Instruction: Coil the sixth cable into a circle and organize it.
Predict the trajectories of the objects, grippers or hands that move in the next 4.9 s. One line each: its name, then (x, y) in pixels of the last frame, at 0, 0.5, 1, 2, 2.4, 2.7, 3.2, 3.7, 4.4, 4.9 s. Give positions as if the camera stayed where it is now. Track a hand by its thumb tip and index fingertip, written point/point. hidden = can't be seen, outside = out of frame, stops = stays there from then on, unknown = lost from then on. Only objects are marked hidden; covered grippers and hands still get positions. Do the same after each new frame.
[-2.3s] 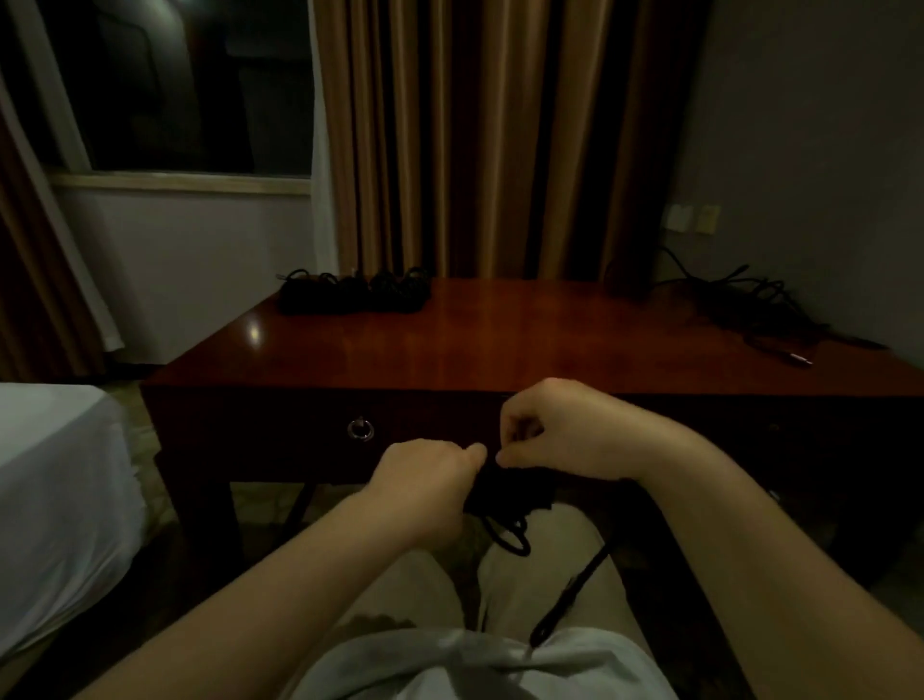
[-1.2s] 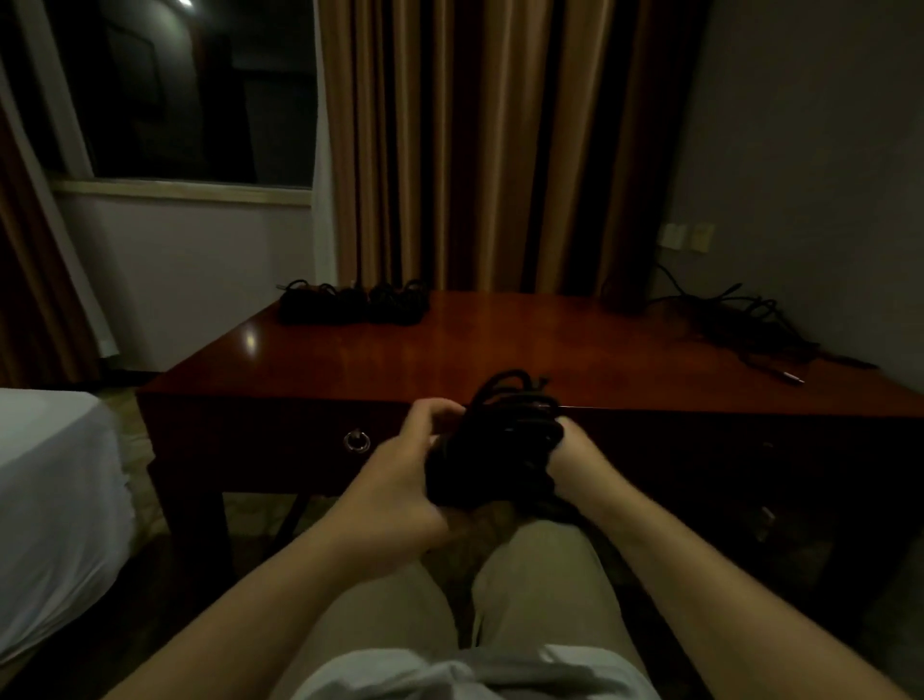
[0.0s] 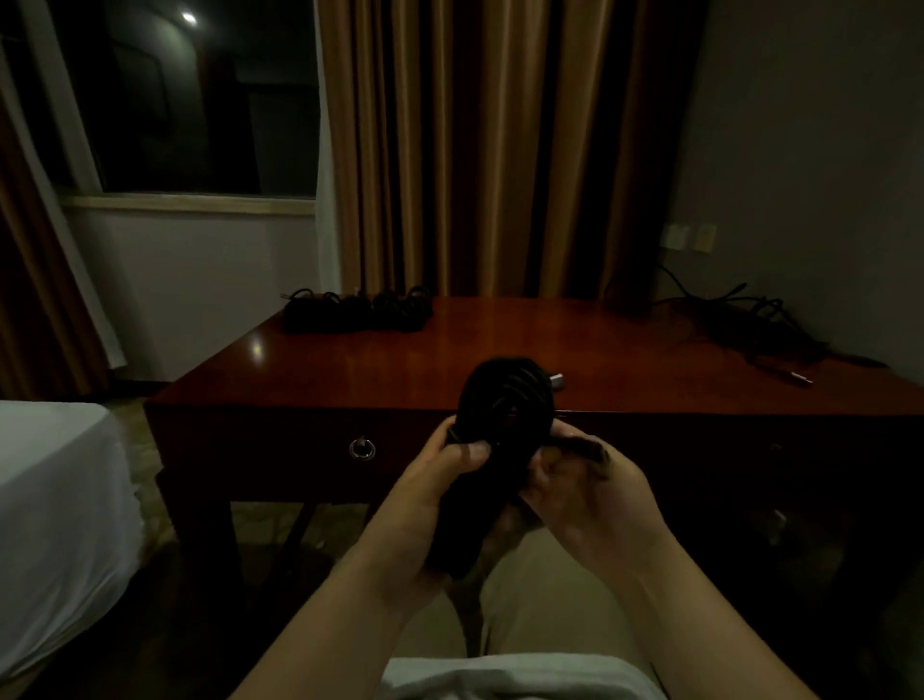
black cable with metal plugs: (488, 455) (436, 445) (451, 463) (465, 462) (457, 442) (489, 452) (444, 391) (454, 403) (464, 455) (480, 458)
left hand: (513, 460)/(521, 419) (424, 409)/(475, 410) (435, 425)/(510, 441) (445, 412)/(520, 422) (458, 421)/(517, 411) (505, 441)/(528, 409) (448, 387)/(446, 376) (472, 413)/(440, 372) (476, 434)/(460, 395) (491, 448)/(487, 396)
right hand: (562, 443)/(515, 428) (529, 402)/(516, 455) (511, 415)/(524, 464) (513, 430)/(503, 461) (541, 383)/(538, 408) (526, 392)/(538, 405) (467, 414)/(485, 466) (472, 398)/(454, 428) (483, 445)/(471, 426) (496, 425)/(470, 421)

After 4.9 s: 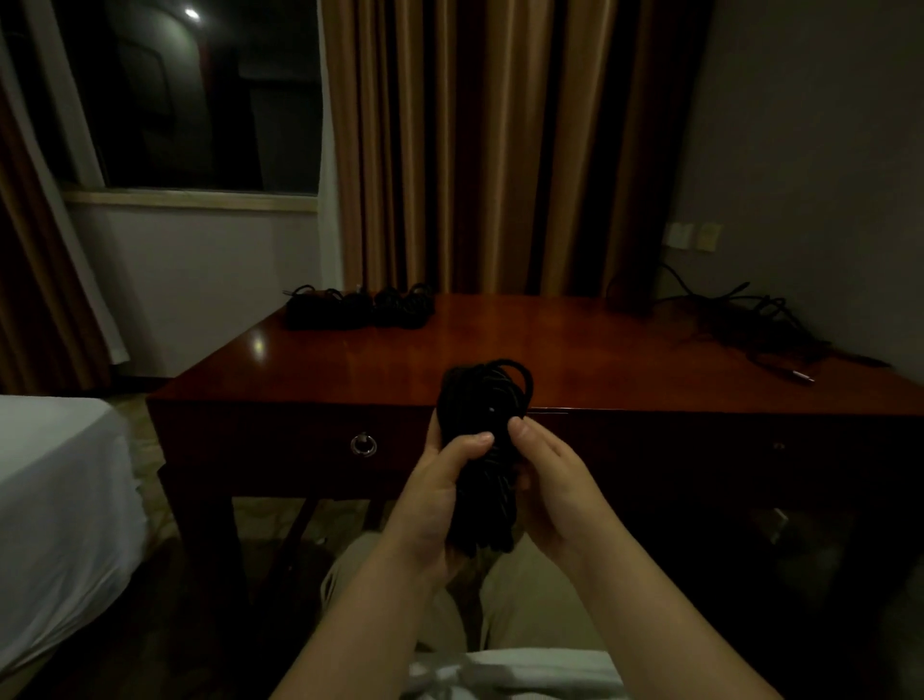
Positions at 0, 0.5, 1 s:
black cable with metal plugs: (482, 455) (472, 463) (485, 367)
left hand: (493, 444)/(489, 392) (468, 431)/(478, 410) (497, 341)/(487, 349)
right hand: (498, 422)/(472, 417) (476, 440)/(482, 443) (473, 375)/(488, 339)

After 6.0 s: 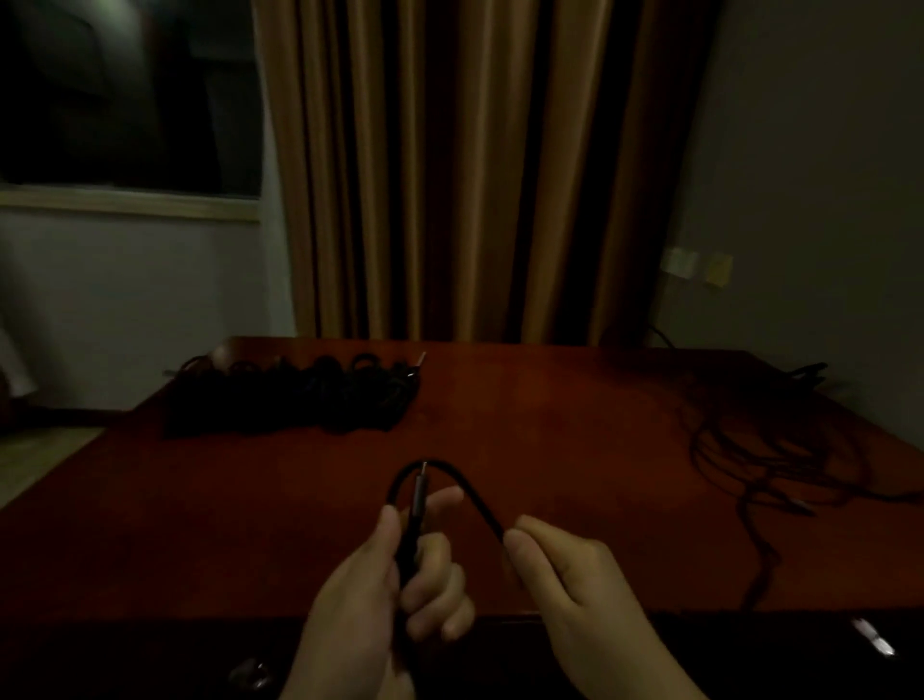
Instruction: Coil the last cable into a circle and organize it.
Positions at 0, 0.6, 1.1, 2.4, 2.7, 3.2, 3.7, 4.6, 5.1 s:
black cable with metal plugs: (422, 527) outside outside outside outside outside hidden outside outside
left hand: (404, 491)/(466, 561) outside unknown
right hand: (496, 527)/(506, 586) outside unknown

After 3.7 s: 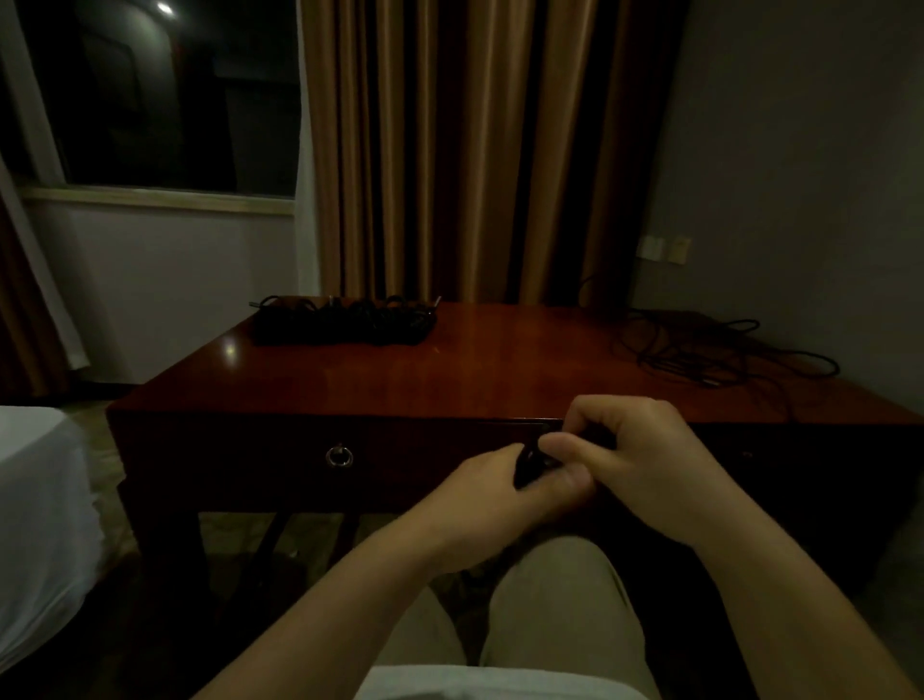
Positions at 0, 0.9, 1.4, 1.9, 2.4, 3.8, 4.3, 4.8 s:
black cable with metal plugs: (534, 466) (501, 469) (402, 394) (483, 449) (484, 498) (435, 443) (450, 454) (440, 403)
left hand: (603, 470)/(585, 490) (526, 453)/(551, 412) (409, 340)/(435, 350) (512, 435)/(497, 444) (501, 533)/(499, 530) (475, 442)/(490, 413) (472, 432)/(500, 423) (436, 398)/(440, 386)
right hand: (531, 432)/(555, 457) (529, 422)/(544, 500) (483, 503)/(486, 564) (491, 500)/(517, 506) (499, 445)/(494, 408) (536, 427)/(514, 469) (461, 499)/(455, 538) (476, 516)/(480, 515)

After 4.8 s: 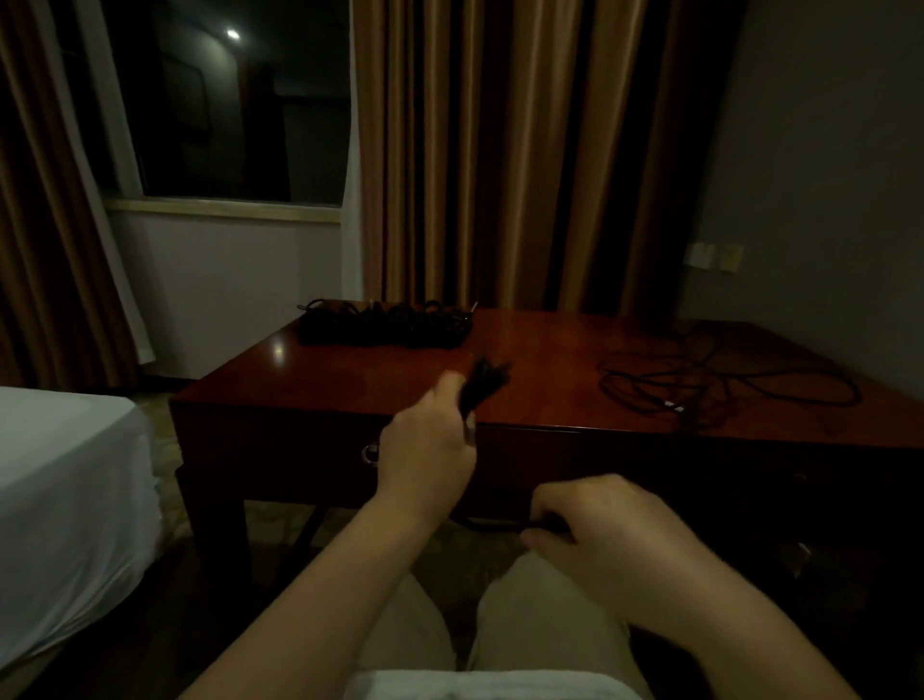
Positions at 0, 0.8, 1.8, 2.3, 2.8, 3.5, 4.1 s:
black cable with metal plugs: (471, 404) (518, 477) (429, 422) (484, 464) (530, 485) (540, 511) (542, 577)
left hand: (467, 400)/(472, 388) (538, 494)/(556, 499) (449, 394)/(461, 391) (491, 462)/(486, 461) (527, 519)/(530, 520) (524, 531)/(540, 536) (592, 591)/(613, 604)
right hand: (502, 517)/(506, 517) (582, 403)/(600, 448) (475, 519)/(474, 569) (524, 467)/(536, 489) (566, 416)/(559, 419) (522, 418)/(567, 479) (489, 447)/(531, 490)

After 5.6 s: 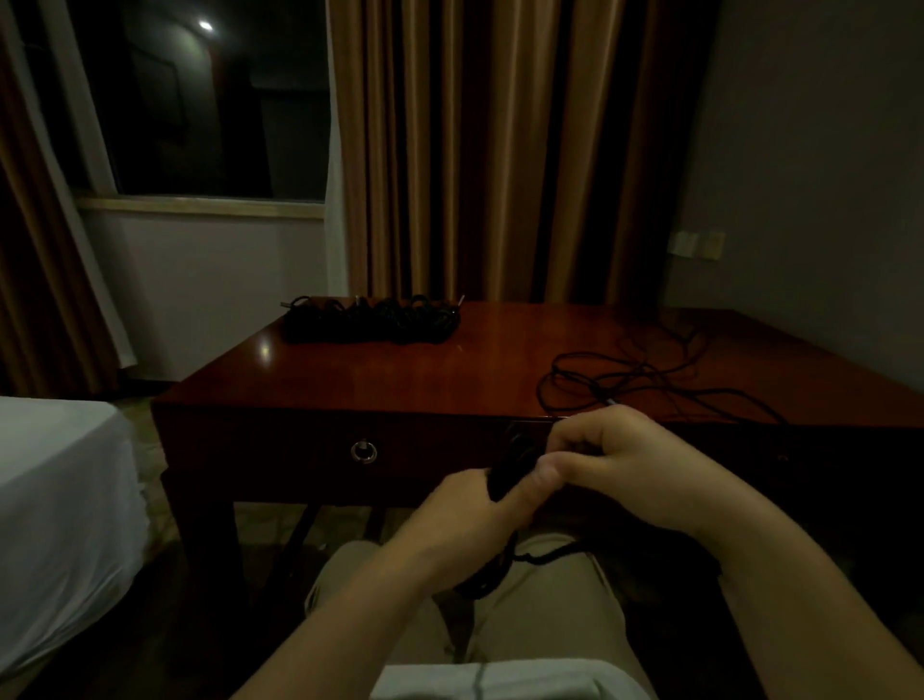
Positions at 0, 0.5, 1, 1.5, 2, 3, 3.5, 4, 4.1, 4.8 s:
black cable with metal plugs: (508, 494) (435, 406) (477, 416) (476, 434) (481, 450) (439, 429) (457, 432) (496, 461) (492, 457) (519, 474)
left hand: (569, 469)/(532, 527) (433, 414)/(431, 413) (483, 439)/(483, 445) (479, 461)/(459, 469) (485, 480)/(481, 479) (468, 437)/(482, 427) (477, 437)/(466, 445) (527, 503)/(540, 472) (519, 501)/(539, 462) (557, 507)/(580, 471)
right hand: (522, 453)/(543, 482) (561, 435)/(544, 459) (532, 440)/(545, 385) (550, 430)/(538, 449) (528, 429)/(531, 425) (485, 486)/(480, 516) (498, 474)/(510, 491) (547, 429)/(533, 416) (559, 441)/(552, 391) (542, 448)/(544, 479)

